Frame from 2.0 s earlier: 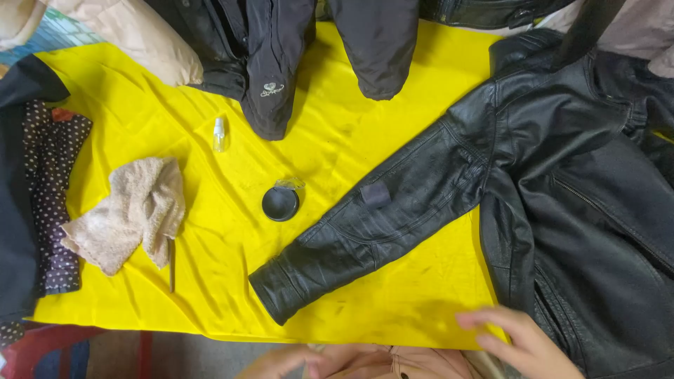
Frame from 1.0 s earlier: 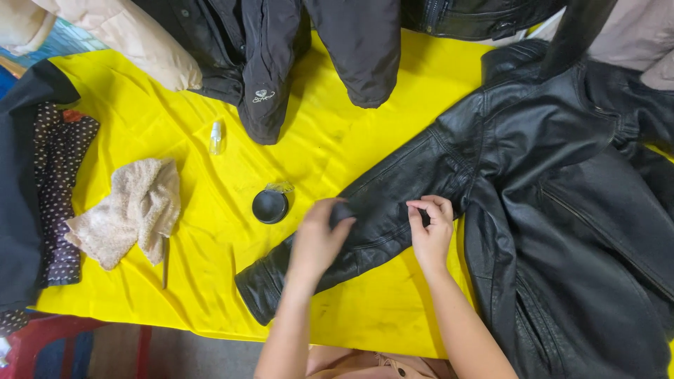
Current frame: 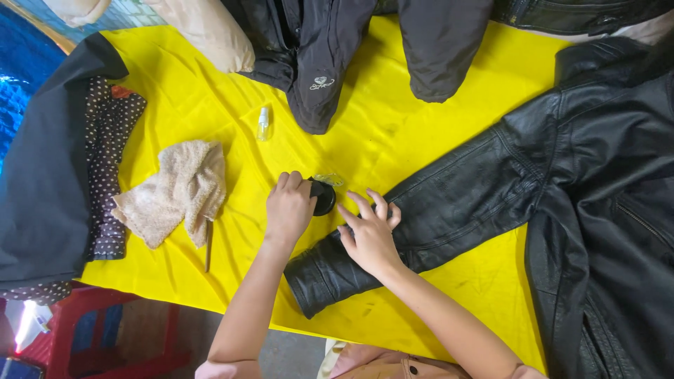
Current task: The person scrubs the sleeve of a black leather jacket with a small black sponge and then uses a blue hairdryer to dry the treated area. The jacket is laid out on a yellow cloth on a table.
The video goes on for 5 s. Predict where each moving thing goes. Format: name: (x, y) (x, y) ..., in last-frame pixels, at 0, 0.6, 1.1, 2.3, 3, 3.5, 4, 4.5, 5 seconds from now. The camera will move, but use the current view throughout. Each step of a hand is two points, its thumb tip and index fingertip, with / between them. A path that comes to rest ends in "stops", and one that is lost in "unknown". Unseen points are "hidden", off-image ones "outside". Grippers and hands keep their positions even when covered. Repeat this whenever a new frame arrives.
small black sponge: (314, 192) (322, 196) (360, 229) (498, 170) (515, 192) (516, 181) (489, 203) (509, 187) (520, 184)
left hand: (312, 198)/(307, 187) (318, 207)/(317, 197) (368, 237)/(365, 230) (507, 177)/(513, 161) (520, 182)/(516, 188) (513, 176)/(519, 174) (497, 204)/(498, 207) (509, 189)/(518, 191) (512, 185)/(512, 186)
right hand: (342, 226)/(337, 211) (343, 221)/(339, 205) (523, 223)/(533, 202) (486, 222)/(547, 197) (481, 226)/(542, 199) (481, 227)/(541, 201) (480, 227)/(540, 201) (481, 227)/(541, 200) (483, 226)/(545, 199)

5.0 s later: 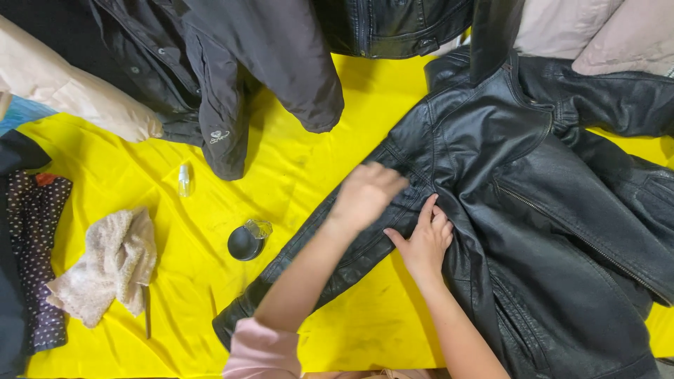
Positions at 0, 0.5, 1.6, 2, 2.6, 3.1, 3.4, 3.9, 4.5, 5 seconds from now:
small black sponge: (410, 187) (418, 182) hidden hidden (307, 300) (344, 286) (357, 265) (378, 231) (402, 193) hidden
left hand: (396, 190)/(398, 191) (411, 180)/(412, 183) (368, 231)/(378, 240) (388, 209)/(403, 208) (303, 294)/(321, 290) (337, 285)/(352, 286) (324, 258)/(345, 259) (370, 225)/(380, 232) (394, 194)/(405, 193) (347, 218)/(361, 224)
right hand: (388, 232)/(434, 196) (388, 231)/(433, 196) (404, 228)/(434, 197) stops

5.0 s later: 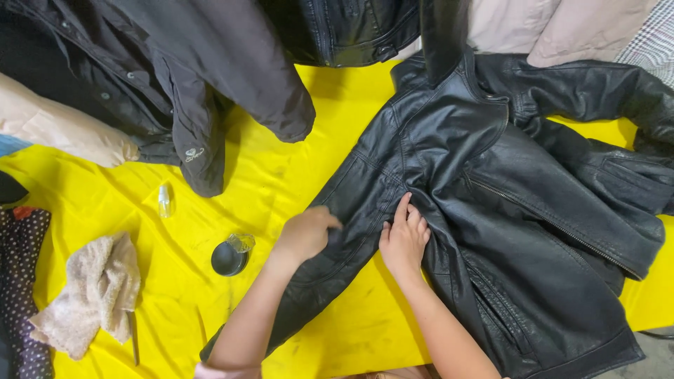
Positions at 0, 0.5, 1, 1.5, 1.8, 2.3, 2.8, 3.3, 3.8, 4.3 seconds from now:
small black sponge: hidden hidden hidden (349, 162) (345, 163) (302, 241) (346, 175) hidden hidden hidden
left hand: (324, 223)/(339, 228) (338, 161)/(340, 164) (345, 168)/(349, 172) (346, 162)/(353, 165) (343, 167)/(348, 174) (298, 236)/(310, 238) (339, 178)/(348, 179) (280, 245)/(298, 246) (345, 198)/(355, 202) (362, 176)/(376, 179)
right hand: (387, 226)/(407, 195) (382, 228)/(404, 197) (380, 229)/(403, 198) (379, 203)/(374, 175) (368, 168)/(355, 153) (369, 161)/(359, 154) (381, 164)/(359, 155) (381, 173)/(359, 153) (401, 197)/(375, 164) (406, 196)/(385, 166)

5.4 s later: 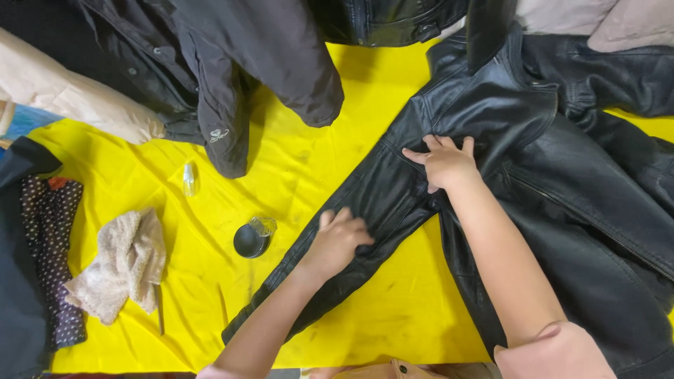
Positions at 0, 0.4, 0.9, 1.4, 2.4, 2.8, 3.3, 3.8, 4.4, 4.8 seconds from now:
small black sponge: (361, 242) (310, 288) hidden hidden hidden hidden hidden hidden hidden hidden
left hand: (361, 235)/(371, 246) (302, 276)/(325, 281) (348, 262)/(356, 272) (330, 198)/(349, 197) (356, 221)/(363, 224) (317, 277)/(332, 278) (323, 276)/(333, 280) (345, 275)/(357, 270) (338, 285)/(350, 280) (295, 318)/(309, 310)
right hand: (433, 189)/(407, 151) (433, 186)/(408, 151) (400, 240)/(413, 179) (377, 196)/(377, 152) (385, 211)/(379, 153) (378, 209)/(380, 156) (389, 249)/(398, 195) (387, 249)/(397, 193) stops

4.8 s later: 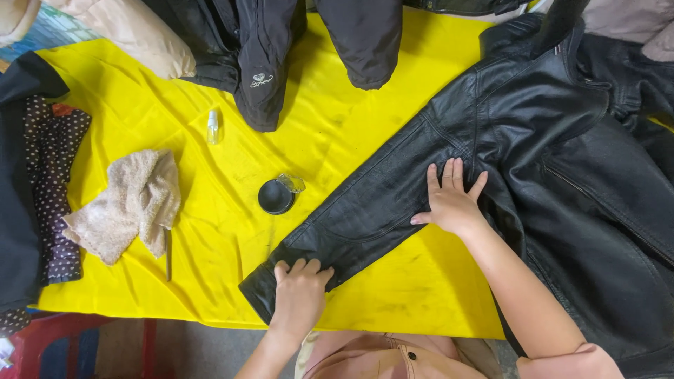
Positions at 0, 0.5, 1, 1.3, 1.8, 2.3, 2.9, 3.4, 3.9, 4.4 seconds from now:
small black sponge: hidden hidden (411, 226) (402, 206) (380, 160) outside (248, 303) (315, 293) (297, 286) (308, 292)
left hand: (319, 276)/(333, 270) (438, 173)/(451, 168) (406, 224)/(409, 232) (419, 212)/(426, 216) (352, 162)/(382, 150) outside (249, 311)/(247, 296) (319, 299)/(312, 286) (297, 287)/(291, 276) (307, 294)/(305, 276)
right hand: (412, 220)/(433, 166) (481, 178)/(478, 153) (488, 178)/(476, 157) (490, 177)/(477, 157) (422, 204)/(416, 189) outside/(268, 364) (450, 180)/(485, 154) (469, 154)/(501, 133) (447, 167)/(460, 148) (329, 328)/(318, 289)

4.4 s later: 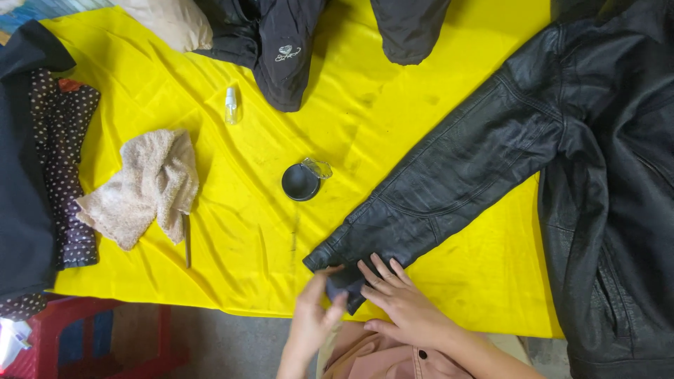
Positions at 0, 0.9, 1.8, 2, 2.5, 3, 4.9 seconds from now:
small black sponge: (340, 287) (303, 179) (326, 210) (375, 215) (482, 217) (465, 209) (418, 232)
left hand: (339, 289)/(336, 270) (295, 182)/(294, 176) (327, 217)/(324, 196) (368, 228)/(375, 201) (471, 217)/(489, 213) (457, 215)/(475, 211) (408, 238)/(423, 224)
right hand: (363, 326)/(349, 283) (314, 204)/(306, 138) (445, 230)/(475, 199) (436, 236)/(486, 202) (507, 201)/(510, 177) (518, 195)/(518, 171) (533, 222)/(597, 183)

